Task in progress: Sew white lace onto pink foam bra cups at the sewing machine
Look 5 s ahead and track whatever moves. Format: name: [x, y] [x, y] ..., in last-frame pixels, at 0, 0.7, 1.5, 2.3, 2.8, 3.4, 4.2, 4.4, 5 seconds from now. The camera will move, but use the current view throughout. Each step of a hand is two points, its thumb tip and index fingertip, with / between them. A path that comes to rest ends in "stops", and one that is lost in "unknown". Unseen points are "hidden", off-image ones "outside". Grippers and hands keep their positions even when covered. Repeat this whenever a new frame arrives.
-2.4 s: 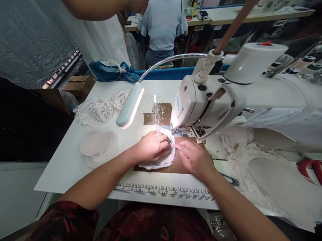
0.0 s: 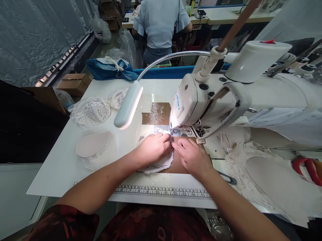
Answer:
pink foam bra cup with white lace: [158, 155] [158, 150] [157, 138] [155, 132] [155, 131] stops
left hand: [170, 147]/[165, 146] [166, 148]/[166, 148] [166, 143]/[171, 139] [167, 148]/[171, 143] [166, 147]/[168, 144] [162, 146]/[170, 141] [163, 147]/[172, 141] [165, 147]/[171, 140] [163, 149]/[168, 149]
right hand: [184, 150]/[174, 147] [184, 149]/[172, 144] [182, 146]/[171, 141] [181, 144]/[173, 137] [181, 146]/[171, 139] [179, 147]/[169, 142] [182, 147]/[172, 139] [181, 145]/[173, 137] [182, 151]/[169, 148]

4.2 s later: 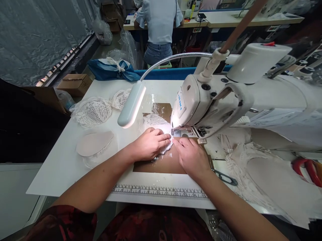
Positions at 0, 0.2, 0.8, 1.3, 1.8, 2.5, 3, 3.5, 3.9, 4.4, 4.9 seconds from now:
pink foam bra cup with white lace: [156, 131] [156, 130] [156, 129] [156, 130] [156, 128] [156, 127] [155, 127] [155, 127] [153, 126] [152, 120] [140, 124]
left hand: [164, 148]/[172, 141] [166, 148]/[172, 141] [164, 149]/[168, 149] [165, 150]/[170, 148] [168, 144]/[172, 139] [167, 142]/[167, 144] [167, 145]/[167, 145] [169, 145]/[165, 145] [167, 145]/[170, 142] [163, 137]/[165, 131] [135, 127]/[132, 123]
right hand: [183, 148]/[173, 139] [182, 146]/[173, 138] [182, 152]/[170, 148] [182, 151]/[170, 146] [182, 148]/[172, 141] [179, 143]/[174, 137] [178, 142]/[173, 143] [178, 144]/[172, 143] [179, 146]/[171, 140] stops

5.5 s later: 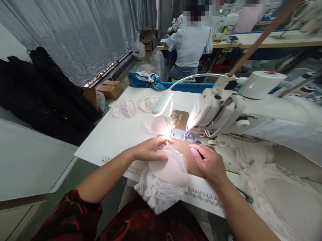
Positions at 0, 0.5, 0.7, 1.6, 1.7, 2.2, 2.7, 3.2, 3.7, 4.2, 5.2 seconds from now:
pink foam bra cup with white lace: [166, 172] [175, 158] [175, 157] [172, 154] [171, 152] [171, 151] [171, 150] [170, 147] [171, 145] [172, 146] [173, 137]
left hand: [167, 158]/[173, 145] [179, 141]/[181, 138] [179, 138]/[182, 136] [182, 146]/[186, 139] [181, 143]/[186, 139] [181, 154]/[184, 148] [180, 149]/[185, 144] [181, 145]/[187, 143] [178, 146]/[185, 146] [181, 144]/[186, 142] [179, 139]/[184, 135]
right hand: [193, 149]/[189, 147] [188, 152]/[185, 151] [189, 152]/[186, 150] [189, 148]/[186, 142] [190, 147]/[186, 142] [197, 148]/[189, 144] [194, 150]/[185, 145] [194, 151]/[184, 145] [194, 151]/[185, 146] [194, 149]/[186, 143] [195, 149]/[186, 141]

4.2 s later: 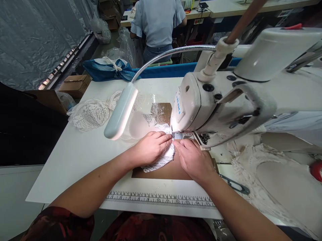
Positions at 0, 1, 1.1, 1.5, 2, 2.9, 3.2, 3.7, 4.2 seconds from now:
pink foam bra cup with white lace: [158, 149] [157, 137] [157, 137] [157, 134] [157, 133] [157, 132] stops
left hand: [167, 148]/[172, 142] [165, 141]/[170, 134] [165, 144]/[170, 137] [165, 150]/[173, 145] [165, 150]/[173, 145] [167, 150]/[171, 141] [165, 152]/[171, 146] [166, 154]/[171, 149] [166, 154]/[171, 150]
right hand: [182, 148]/[173, 142] [184, 148]/[172, 140] [184, 149]/[173, 140] [183, 150]/[171, 142] [184, 154]/[171, 147] [186, 150]/[173, 142] [185, 156]/[172, 151] [180, 151]/[173, 149] [175, 149]/[174, 151]

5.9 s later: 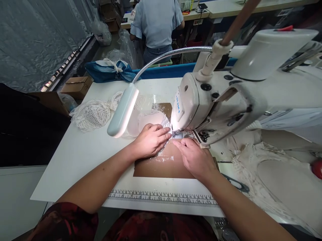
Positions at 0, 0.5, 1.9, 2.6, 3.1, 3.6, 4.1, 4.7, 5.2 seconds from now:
pink foam bra cup with white lace: [154, 127] [152, 130] [155, 136] [154, 131] [140, 133] [157, 160] [158, 174] [157, 184] [159, 182]
dark metal thread snips: [236, 184] [236, 184] [236, 184] [236, 184] [218, 174] [216, 169] [194, 164] [176, 158] [179, 158]
left hand: [168, 142]/[172, 136] [166, 147]/[165, 135] [165, 146]/[171, 142] [160, 137]/[166, 130] [153, 138]/[157, 139] [159, 149]/[157, 128] [168, 157]/[168, 155] [171, 166]/[161, 168] [165, 165]/[161, 167]
right hand: [186, 150]/[174, 142] [186, 149]/[177, 143] [185, 155]/[174, 149] [182, 150]/[171, 140] [217, 175]/[205, 163] [230, 182]/[210, 168] [193, 166]/[182, 153] [171, 161]/[167, 157] [175, 163]/[171, 158]

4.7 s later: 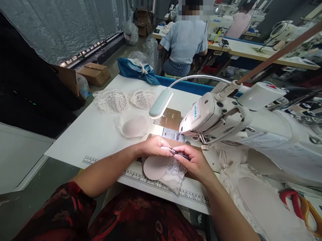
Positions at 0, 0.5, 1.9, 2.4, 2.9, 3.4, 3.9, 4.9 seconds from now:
pink foam bra cup with white lace: [160, 167] [161, 167] [170, 171] [170, 173] [165, 159] [166, 156] [165, 156] [161, 149]
dark metal thread snips: [179, 153] [181, 155] [183, 154] [185, 151] [186, 154] [180, 153] [179, 152] [177, 155]
left hand: [176, 156]/[166, 157] [171, 156]/[165, 157] [165, 153]/[160, 152] [178, 157]/[169, 158] [172, 142]/[173, 140] [174, 135]/[175, 135] [172, 146]/[176, 140] [173, 147]/[178, 142]
right hand: [175, 154]/[171, 151] [177, 157]/[173, 154] [174, 153]/[174, 155] [179, 153]/[177, 148] [182, 151]/[186, 156] [184, 155]/[176, 146] [183, 152]/[176, 143] [183, 154]/[175, 143]

